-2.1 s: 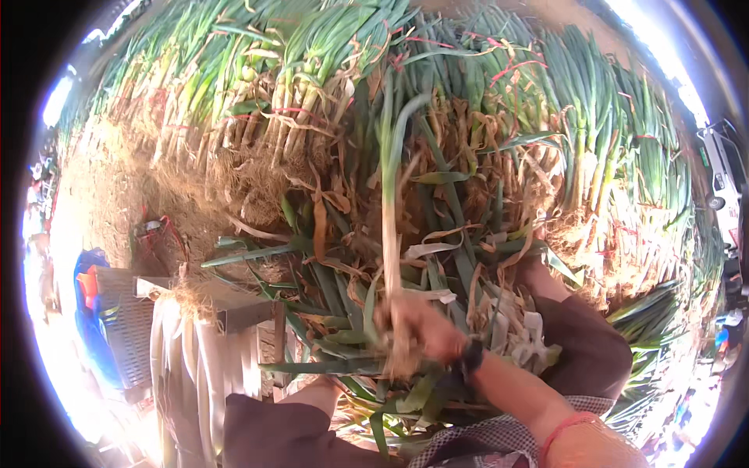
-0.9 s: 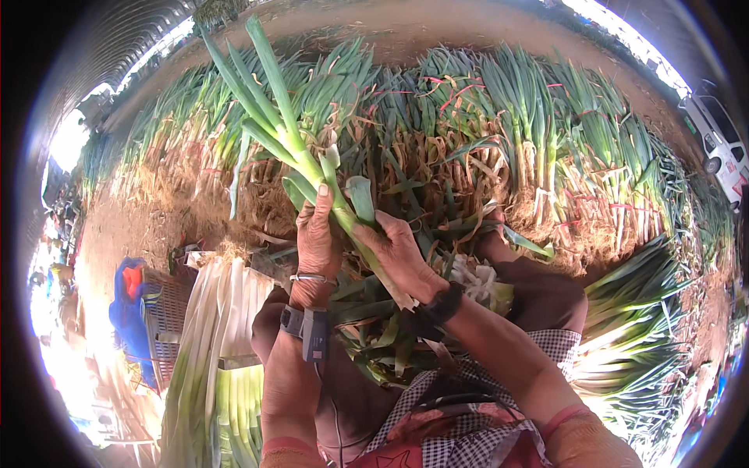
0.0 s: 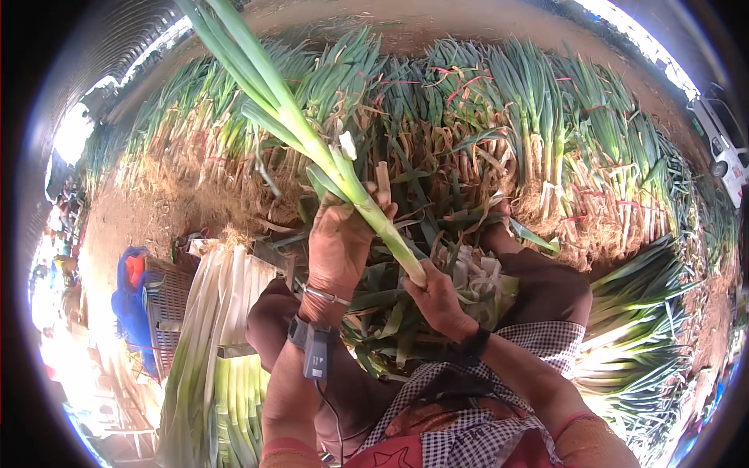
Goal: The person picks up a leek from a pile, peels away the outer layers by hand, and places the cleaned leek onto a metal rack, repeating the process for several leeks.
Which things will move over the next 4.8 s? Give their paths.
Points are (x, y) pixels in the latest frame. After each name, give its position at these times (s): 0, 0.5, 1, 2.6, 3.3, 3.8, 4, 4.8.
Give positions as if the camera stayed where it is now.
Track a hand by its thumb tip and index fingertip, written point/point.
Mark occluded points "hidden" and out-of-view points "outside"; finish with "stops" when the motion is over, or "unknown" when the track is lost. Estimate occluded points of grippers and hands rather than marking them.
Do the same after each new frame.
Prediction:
leek with green leaves: (349, 185) (371, 182) (362, 164) (319, 177) (359, 162) (383, 158) (370, 159) (369, 153)
left hand: (344, 205)/(358, 177) (378, 194)/(391, 183) (380, 236)/(376, 213) (367, 242)/(340, 226) (413, 308)/(408, 297) (411, 277)/(384, 256) (426, 247)/(410, 221) (388, 234)/(374, 219)
right hand: (402, 282)/(412, 273) (423, 328)/(419, 329) (399, 307)/(400, 309) (385, 315)/(382, 290) (390, 297)/(392, 278) (405, 292)/(403, 269) (401, 289)/(409, 266) (405, 300)/(403, 291)

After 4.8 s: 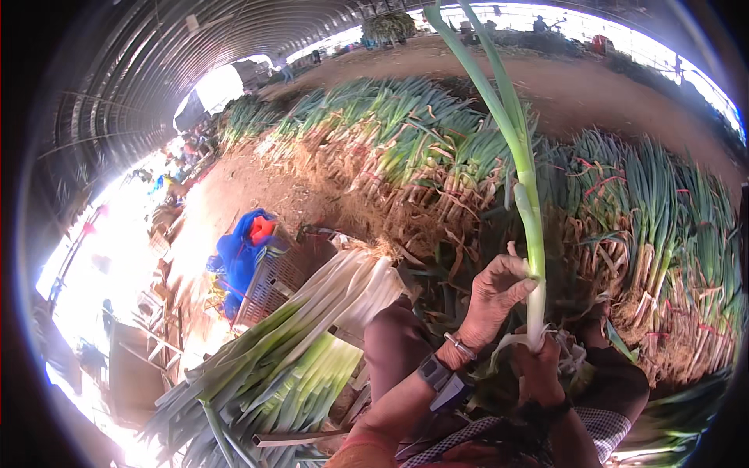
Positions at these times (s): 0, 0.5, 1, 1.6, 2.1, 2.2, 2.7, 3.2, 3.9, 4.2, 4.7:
leek with green leaves: (530, 222) (525, 207) (462, 253) (472, 249) (468, 257) (465, 261) (405, 259) (386, 256) (422, 251) (432, 247) (445, 254)
left hand: (534, 284)/(528, 270) (524, 355)/(525, 347) (444, 206)/(475, 196) (450, 197)/(479, 184) (440, 199)/(472, 185) (435, 198)/(470, 185) (352, 195)/(383, 183) (324, 214)/(346, 204) (374, 210)/(397, 202) (388, 207)/(414, 205) (413, 212)/(429, 210)
right hand: (516, 345)/(516, 338) (514, 341)/(521, 326) (487, 319)/(496, 297) (502, 295)/(510, 291) (490, 295)/(488, 282) (485, 304)/(470, 305) (520, 377)/(520, 379) (522, 367)/(523, 356) (476, 322)/(484, 311) (479, 313)/(490, 303) (481, 330)/(489, 323)

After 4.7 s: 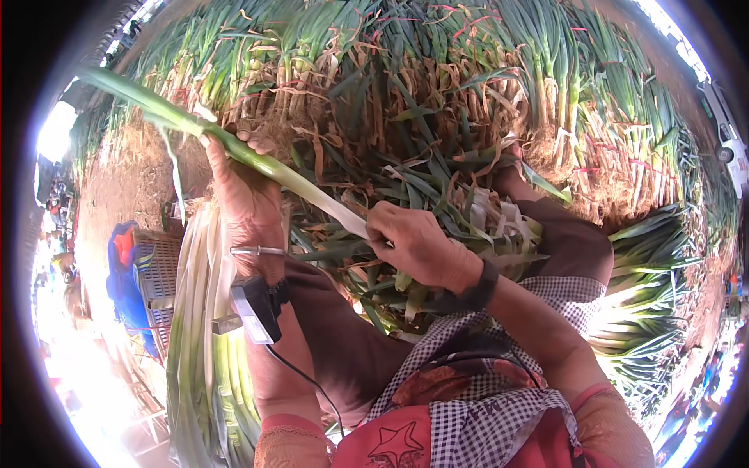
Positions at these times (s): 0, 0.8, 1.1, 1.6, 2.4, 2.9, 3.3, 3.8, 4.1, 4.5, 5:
leek with green leaves: (275, 171) (267, 189) (266, 191) (269, 214) (267, 199) (230, 201) (137, 332) (169, 310) hidden hidden hidden
left hand: (204, 142)/(230, 125) (167, 156)/(185, 141) (183, 148)/(205, 132) (196, 141)/(216, 125) (184, 163)/(198, 156) (187, 142)/(203, 138) (126, 407)/(116, 394) (192, 366)/(177, 348) (211, 315)/(202, 290) (214, 273)/(206, 251) (225, 246)/(218, 226)
right hand: (373, 245)/(379, 232) (467, 242)/(463, 226) (369, 264)/(366, 262) (438, 323)/(439, 313) (562, 232)/(563, 210) (336, 315)/(333, 303) (177, 233)/(161, 231) (222, 220)/(219, 222) (231, 264)/(222, 260) (393, 251)/(384, 251) (418, 167)/(412, 167)

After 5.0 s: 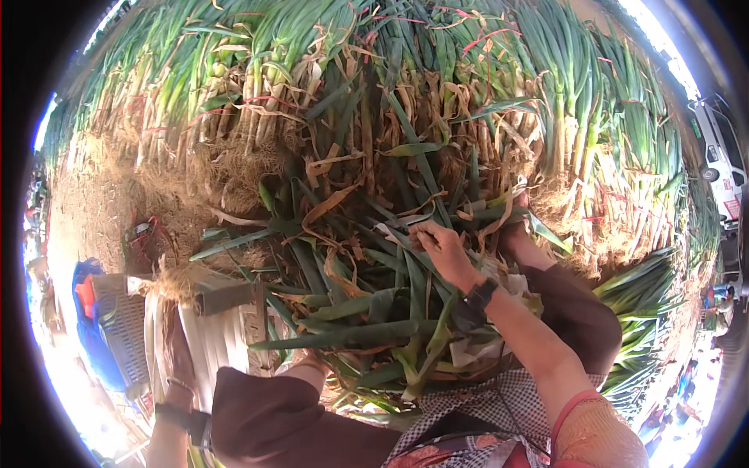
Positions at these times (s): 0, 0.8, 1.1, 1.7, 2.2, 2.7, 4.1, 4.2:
thick leafy leek: hidden (353, 132) (377, 228) (436, 249) (435, 299) (412, 367) (245, 323) (243, 325)
left hand: (192, 325)/(179, 300) (194, 343)/(184, 321) (183, 322)/(177, 301) (416, 236)/(414, 207) (433, 295)/(433, 248) (372, 366)/(428, 286) (97, 278)/(141, 213) (99, 281)/(137, 216)
right hand: (419, 235)/(411, 233) (359, 215)/(350, 218) (385, 329)/(376, 338) (446, 389)/(454, 372) (458, 329)/(438, 290) (443, 338)/(437, 324) (421, 410)/(411, 397) (415, 412)/(410, 397)

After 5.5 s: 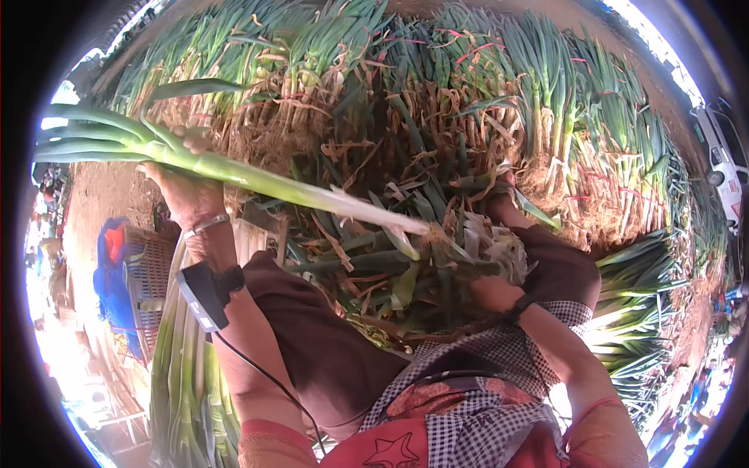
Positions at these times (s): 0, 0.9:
thick leafy leek: (246, 177) (271, 177)
left hand: (137, 162)/(164, 125) (211, 118)/(259, 102)
right hand: (471, 290)/(471, 283) (335, 278)/(344, 270)

